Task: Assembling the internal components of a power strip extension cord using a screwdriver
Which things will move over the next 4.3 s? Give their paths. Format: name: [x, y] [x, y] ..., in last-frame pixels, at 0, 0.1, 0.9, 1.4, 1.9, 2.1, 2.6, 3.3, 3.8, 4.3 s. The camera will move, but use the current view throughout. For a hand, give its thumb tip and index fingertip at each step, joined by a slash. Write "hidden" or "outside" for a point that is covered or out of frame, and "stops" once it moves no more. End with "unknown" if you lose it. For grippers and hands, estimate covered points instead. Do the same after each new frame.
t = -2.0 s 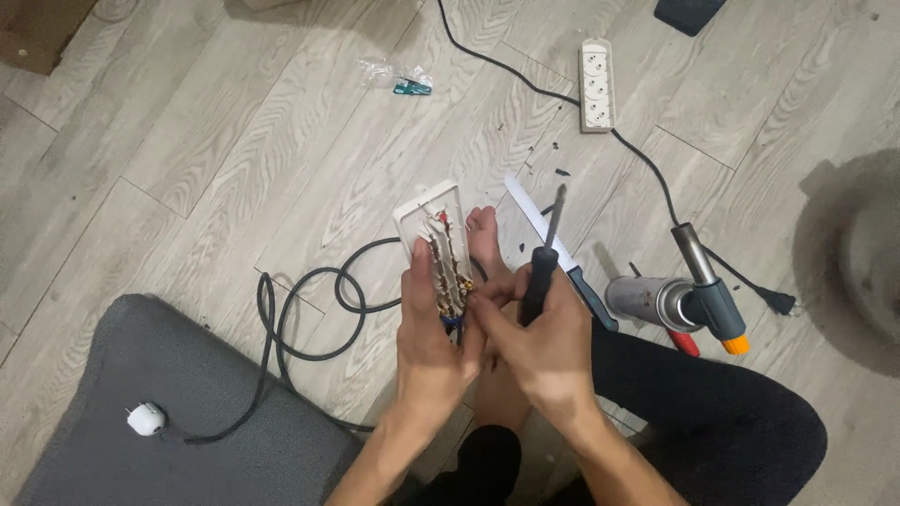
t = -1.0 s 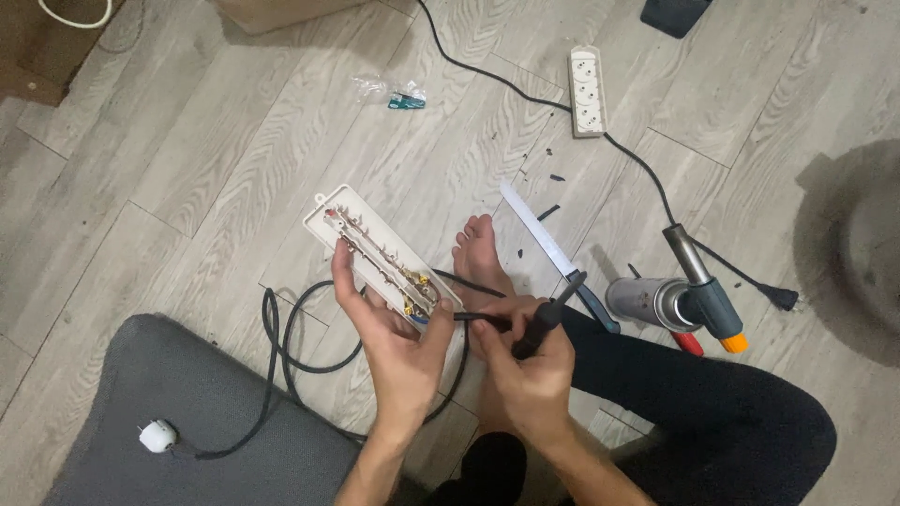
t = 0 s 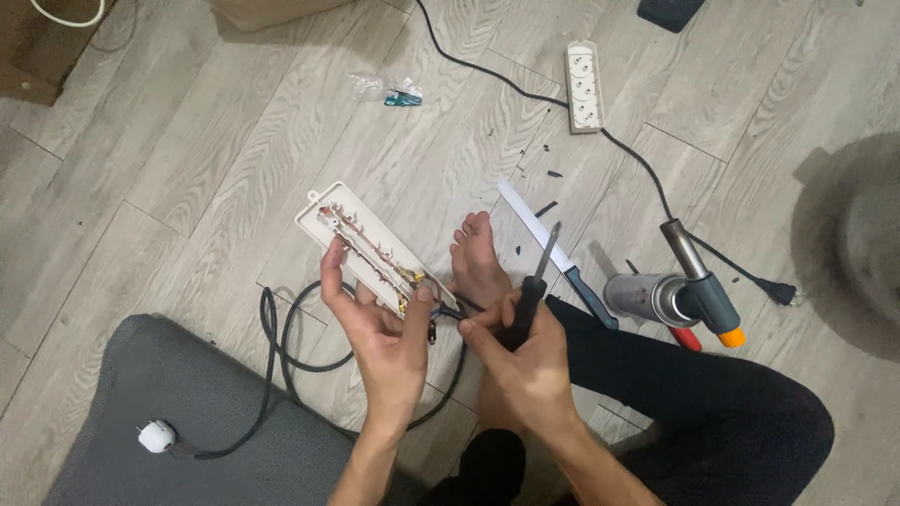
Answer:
open white power strip base with black cord: [374, 254] [374, 254] [375, 255] [371, 251] [376, 242] [387, 241] [388, 249] [394, 255] [404, 253] [401, 251]
black-handled screwdriver: [533, 287] [530, 288] [525, 297] [524, 299] [542, 303] [545, 305] [534, 283] [510, 334] [503, 332] [508, 309]
left hand: [424, 288]/[342, 244] [428, 289]/[343, 246] [430, 291]/[342, 249] [426, 293]/[335, 247] [418, 288]/[330, 249] [424, 285]/[345, 238] [444, 295]/[378, 246] [446, 295]/[370, 262] [448, 296]/[382, 258] [444, 293]/[374, 261]
right hand: [468, 326]/[506, 327] [466, 327]/[504, 330] [462, 334]/[500, 338] [462, 332]/[498, 340] [475, 323]/[508, 337] [480, 317]/[499, 329] [476, 320]/[500, 317] [520, 359]/[521, 313] [514, 353]/[516, 320] [534, 321]/[548, 298]

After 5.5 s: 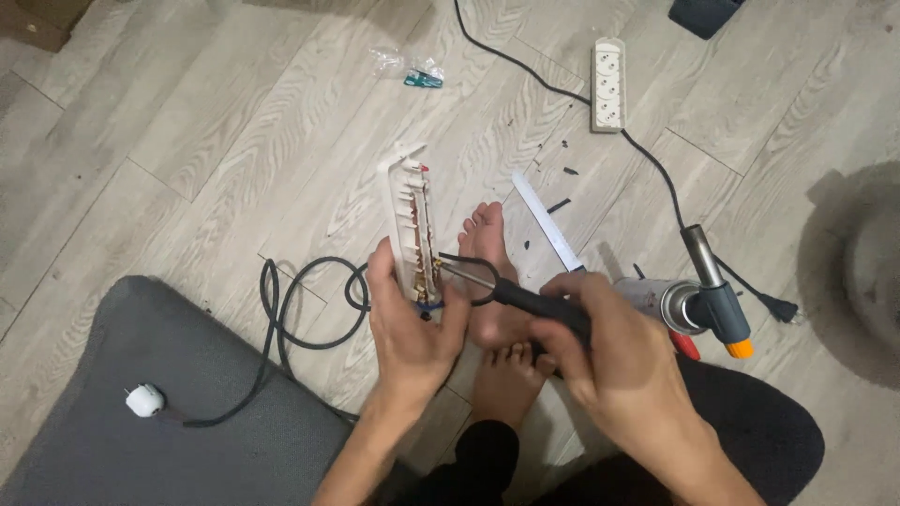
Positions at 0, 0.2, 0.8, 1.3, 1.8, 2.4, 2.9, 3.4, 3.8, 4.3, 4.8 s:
open white power strip base with black cord: [412, 229] [424, 225] [458, 241] [473, 244] [365, 208] [367, 210] [379, 216] [443, 177] [409, 192] [403, 203] [397, 211]
black-handled screwdriver: [512, 294] [507, 298] [510, 313] [522, 323] [540, 295] [553, 273] stops
left hand: [444, 281]/[399, 236] [420, 272]/[419, 235] [428, 276]/[447, 237] [437, 287]/[456, 248] [342, 240]/[397, 211] [348, 252]/[390, 214] [371, 251]/[387, 225] [453, 264]/[462, 222] [444, 276]/[448, 234] [447, 283]/[446, 237] [448, 290]/[448, 247]
right hand: [543, 323]/[551, 302] [529, 331]/[531, 302] [511, 294]/[524, 330] [526, 295]/[515, 337] [572, 272]/[572, 249] [452, 314]/[452, 276] [441, 323]/[434, 306] [468, 284]/[450, 259] [469, 283]/[455, 245] [468, 291]/[453, 259] [467, 292]/[451, 261]

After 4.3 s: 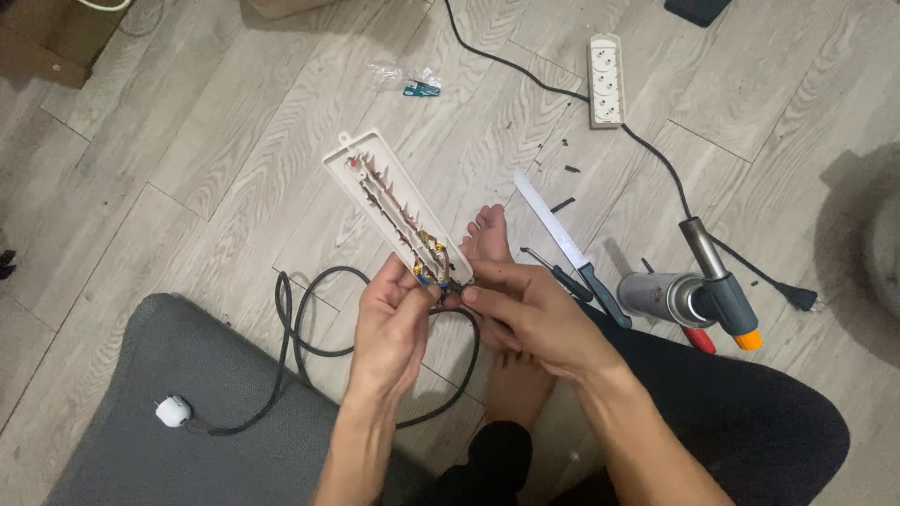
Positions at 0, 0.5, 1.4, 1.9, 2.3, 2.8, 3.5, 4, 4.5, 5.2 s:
open white power strip base with black cord: [398, 214] [393, 222] [392, 215] [405, 193] [401, 187] [410, 214] [353, 268] [348, 268] [351, 268] [347, 257]
left hand: [444, 289]/[441, 245] [446, 296]/[444, 254] [447, 288]/[439, 244] [437, 275]/[426, 245] [426, 271]/[427, 249] [451, 294]/[442, 250] [305, 267]/[403, 253] [302, 265]/[392, 261] [309, 265]/[393, 267] [291, 251]/[391, 236]
right hand: [465, 296]/[451, 265] [464, 298]/[449, 268] [464, 292]/[454, 255] [463, 280]/[470, 276] [449, 276]/[455, 268] [466, 290]/[467, 285] [444, 316]/[439, 290] [433, 312]/[429, 283] [432, 320]/[432, 291] [429, 306]/[431, 286]

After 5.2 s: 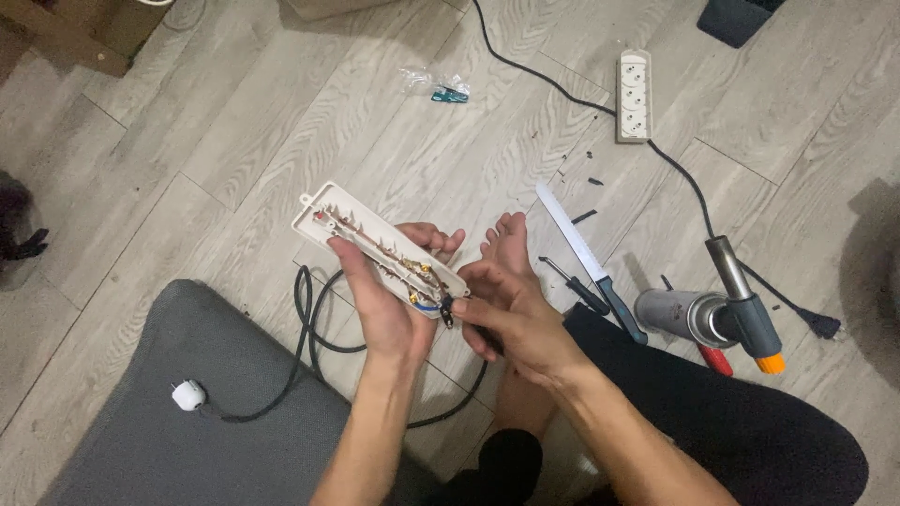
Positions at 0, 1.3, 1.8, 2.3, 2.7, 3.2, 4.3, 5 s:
open white power strip base with black cord: [377, 253] [394, 212] [394, 215] [398, 251] [397, 253] [378, 252] [381, 256] [403, 243]
left hand: [325, 244]/[421, 236] [473, 276]/[474, 261] [486, 279]/[477, 266] [501, 288]/[485, 286] [478, 296]/[464, 304] [465, 267]/[468, 267] [466, 256]/[469, 279] [469, 253]/[461, 265]
right hand: [453, 307]/[455, 288] [482, 284]/[474, 256] [487, 285]/[472, 245] [498, 293]/[493, 253] [492, 291]/[482, 254] [505, 281]/[501, 258] [481, 281]/[482, 272] [479, 272]/[476, 263]

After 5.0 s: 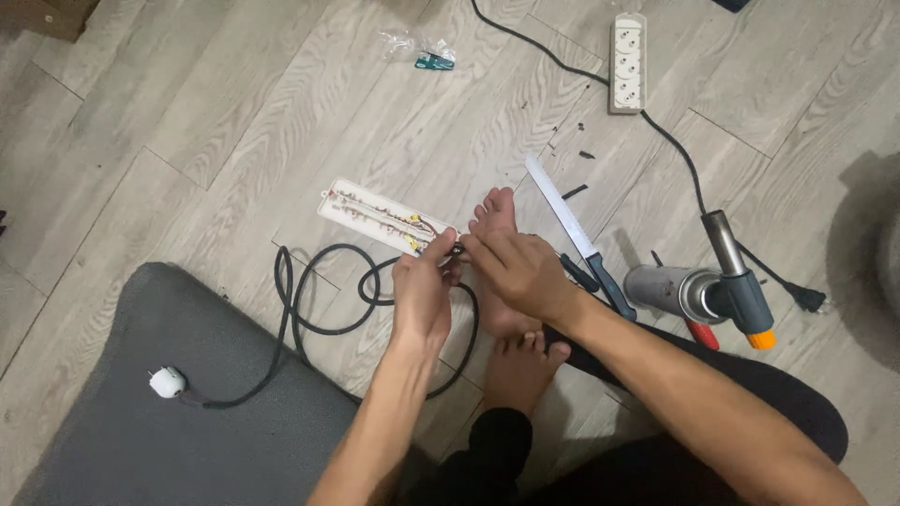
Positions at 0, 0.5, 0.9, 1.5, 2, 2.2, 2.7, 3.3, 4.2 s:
open white power strip base with black cord: [385, 221] [389, 208] [419, 185] [408, 217] [410, 237] [406, 241] [416, 248] [449, 258] [424, 266]
left hand: [455, 231]/[447, 244] [456, 220]/[452, 227] [484, 231]/[476, 211] [385, 225]/[465, 230] [383, 244]/[475, 246] [384, 253]/[478, 275] [408, 259]/[492, 286] [461, 274]/[492, 292] [410, 269]/[483, 322]
right hand: [466, 251]/[463, 241] [462, 256]/[465, 247] [463, 267]/[463, 260] [469, 295]/[479, 318] [476, 323]/[475, 359] [471, 331]/[465, 354] [489, 342]/[487, 342] [490, 340]/[520, 344] [474, 371]/[485, 370]

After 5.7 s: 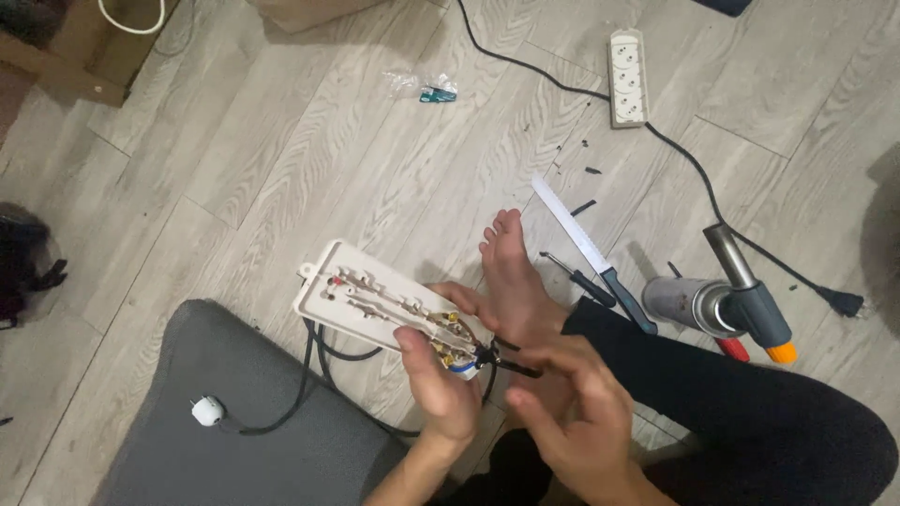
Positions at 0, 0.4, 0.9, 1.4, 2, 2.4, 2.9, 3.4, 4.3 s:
open white power strip base with black cord: [390, 308] [390, 338] [406, 300] [414, 284] [401, 265] [402, 262] [422, 274] [416, 275] [372, 352]
black-handled screwdriver: [578, 278] [578, 278] [578, 278] [578, 278] [578, 278] [572, 282] [567, 375] [547, 364] [537, 396]
left hand: [405, 331]/[466, 313] [413, 364]/[476, 325] [430, 318]/[468, 297] [429, 293]/[468, 307] [416, 277]/[462, 293] [372, 294]/[460, 283] [411, 311]/[471, 317] [402, 316]/[473, 307] [387, 404]/[453, 309]
right hand: [512, 385]/[522, 355] [501, 376]/[502, 362] [507, 356]/[504, 341] [499, 341]/[498, 328] [618, 332]/[617, 314] [583, 295]/[589, 278] [575, 392]/[566, 365] [552, 383]/[547, 352] [540, 425]/[537, 381]

